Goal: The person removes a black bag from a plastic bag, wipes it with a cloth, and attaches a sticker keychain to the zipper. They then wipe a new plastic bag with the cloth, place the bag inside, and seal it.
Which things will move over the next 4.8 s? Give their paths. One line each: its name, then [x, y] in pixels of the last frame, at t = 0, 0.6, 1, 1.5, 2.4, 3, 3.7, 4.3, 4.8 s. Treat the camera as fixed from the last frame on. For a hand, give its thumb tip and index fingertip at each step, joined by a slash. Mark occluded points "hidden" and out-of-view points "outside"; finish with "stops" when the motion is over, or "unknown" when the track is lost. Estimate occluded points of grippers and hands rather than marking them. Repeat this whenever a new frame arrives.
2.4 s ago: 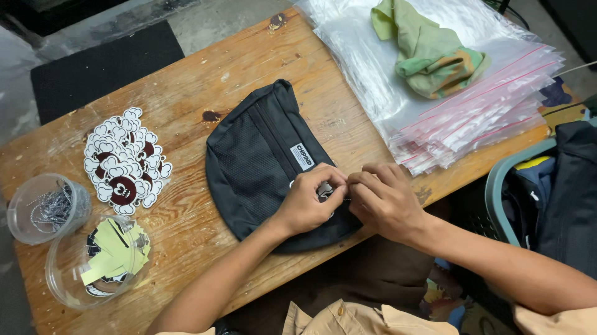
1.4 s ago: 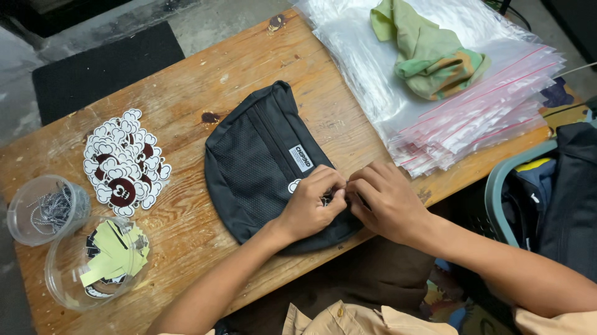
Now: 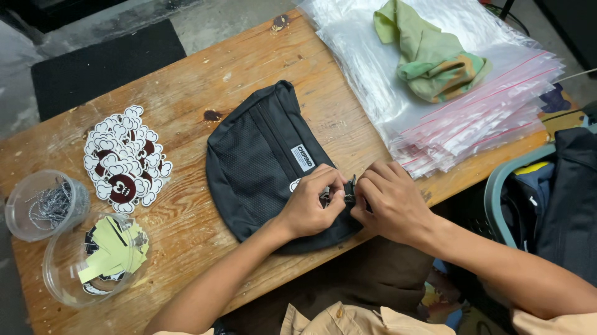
black zippered bag: [272, 169] [272, 169] [272, 169] [266, 173] [551, 236] outside [591, 250] stops
maroon and white crossbones tag: [319, 195] [318, 198] [310, 203] [285, 210] [440, 189] [572, 210] [577, 213] [583, 215] [583, 215]
green cloth: [432, 56] [432, 56] [432, 56] [432, 56] [432, 56] [432, 56] [410, 43] [457, 51] [449, 48]
left hand: [343, 191]/[337, 198] [341, 195]/[337, 201] [350, 277]/[345, 288] [285, 264]/[287, 267] [405, 162]/[381, 179] [567, 176]/[550, 175] [409, 129]/[414, 119] [404, 118]/[415, 112] [396, 110]/[407, 115]
right hand: [357, 194]/[364, 199] [357, 181]/[362, 182] [324, 158]/[324, 138] [279, 100]/[288, 90] outside outside [426, 80]/[438, 36] [498, 66]/[492, 50] [488, 65]/[480, 45]

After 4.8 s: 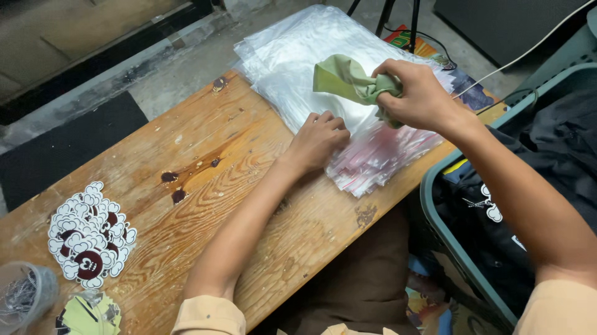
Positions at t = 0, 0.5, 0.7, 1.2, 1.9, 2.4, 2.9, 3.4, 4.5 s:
green cloth: [357, 84] [363, 77] [354, 80] [245, 187] [222, 215] [233, 266] [181, 179] [192, 173] [232, 190]
clear plastic zip bag: [326, 88] [324, 90] [304, 108] [223, 189] [221, 201] [212, 213] stops
left hand: [332, 140]/[342, 142] [312, 133]/[329, 131] [295, 145]/[301, 147] [210, 264]/[207, 267] [186, 251]/[173, 219] [219, 282]/[171, 233] [231, 281]/[169, 230] [222, 287]/[191, 246] [228, 283]/[200, 236]
right hand: [384, 96]/[374, 81] [396, 91]/[388, 76] [381, 94]/[371, 78] [266, 200]/[249, 185] [224, 254]/[192, 237] [224, 257]/[207, 234] [162, 187]/[151, 174] [219, 183]/[175, 160] [221, 197]/[204, 158]

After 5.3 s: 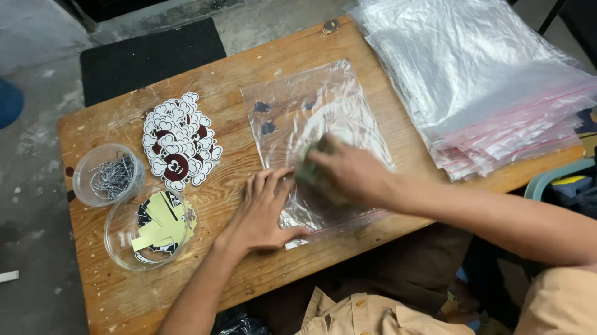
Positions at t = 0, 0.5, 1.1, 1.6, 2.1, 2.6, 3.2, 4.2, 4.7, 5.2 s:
green cloth: [319, 167] [386, 149] [366, 168] [314, 238] [270, 163] [276, 133] [365, 82] [387, 180] [299, 236] [259, 141]
left hand: [312, 238]/[296, 183] [310, 234]/[300, 185] [279, 189]/[288, 172] [278, 193]/[281, 164] [303, 236]/[254, 159] [303, 214]/[266, 160] [304, 217]/[286, 166] [309, 237]/[293, 177] [278, 194]/[285, 170] [295, 225]/[246, 157]
right hand: [327, 186]/[306, 155] [387, 154]/[382, 137] [376, 171]/[364, 155] [312, 263]/[299, 258] [259, 161]/[249, 152] [268, 114]/[274, 111] [349, 54]/[358, 41] [383, 185]/[377, 173] [290, 262]/[282, 254] [251, 150]/[244, 143]

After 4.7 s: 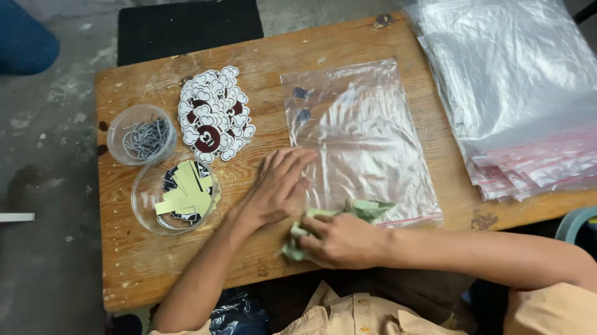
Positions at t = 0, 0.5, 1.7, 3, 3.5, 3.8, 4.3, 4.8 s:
green cloth: [328, 226] [302, 124] [564, 90] [512, 91] [500, 66] [347, 116] [366, 237] [333, 161]
clear plastic zip bag: [359, 149] [359, 149] [362, 148] [348, 159] [351, 150] stops
left hand: [306, 182]/[317, 159] [317, 215]/[282, 139] [327, 168]/[330, 160] [309, 166]/[307, 139] [301, 151]/[306, 127] [296, 159]/[298, 143] [294, 159]/[304, 132] [316, 231]/[281, 148]
right hand: [307, 250]/[301, 241] [284, 134]/[279, 125] [408, 182]/[411, 136] [499, 75]/[552, 41] [518, 71]/[509, 30] [313, 168]/[310, 144] [364, 254]/[343, 261] [309, 194]/[293, 171]

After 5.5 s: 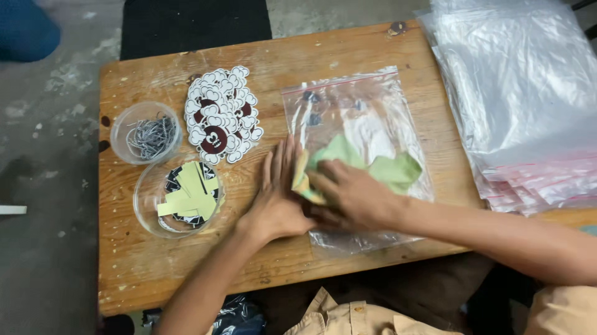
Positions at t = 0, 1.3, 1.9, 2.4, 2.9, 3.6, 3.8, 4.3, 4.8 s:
green cloth: [353, 172] [382, 158] [416, 169] [335, 253] [312, 122] [500, 93] [524, 100] [530, 101] [530, 101]
clear plastic zip bag: [357, 158] [357, 158] [357, 158] [357, 158] [357, 158] [375, 159] [381, 151] [354, 135] [366, 150]
left hand: [339, 226]/[298, 146] [340, 252]/[335, 168] [332, 205]/[328, 164] [307, 186]/[317, 153] [319, 231]/[286, 145] [337, 203]/[337, 195] [338, 188]/[338, 186] [253, 87]/[283, 98] [372, 245]/[365, 219]
right hand: [320, 210]/[301, 174] [375, 179]/[375, 161] [411, 192]/[410, 173] [328, 276]/[318, 264] [293, 136]/[289, 120] [525, 86]/[559, 68] [526, 111]/[553, 79] [426, 164]/[427, 157] [418, 168]/[429, 154]

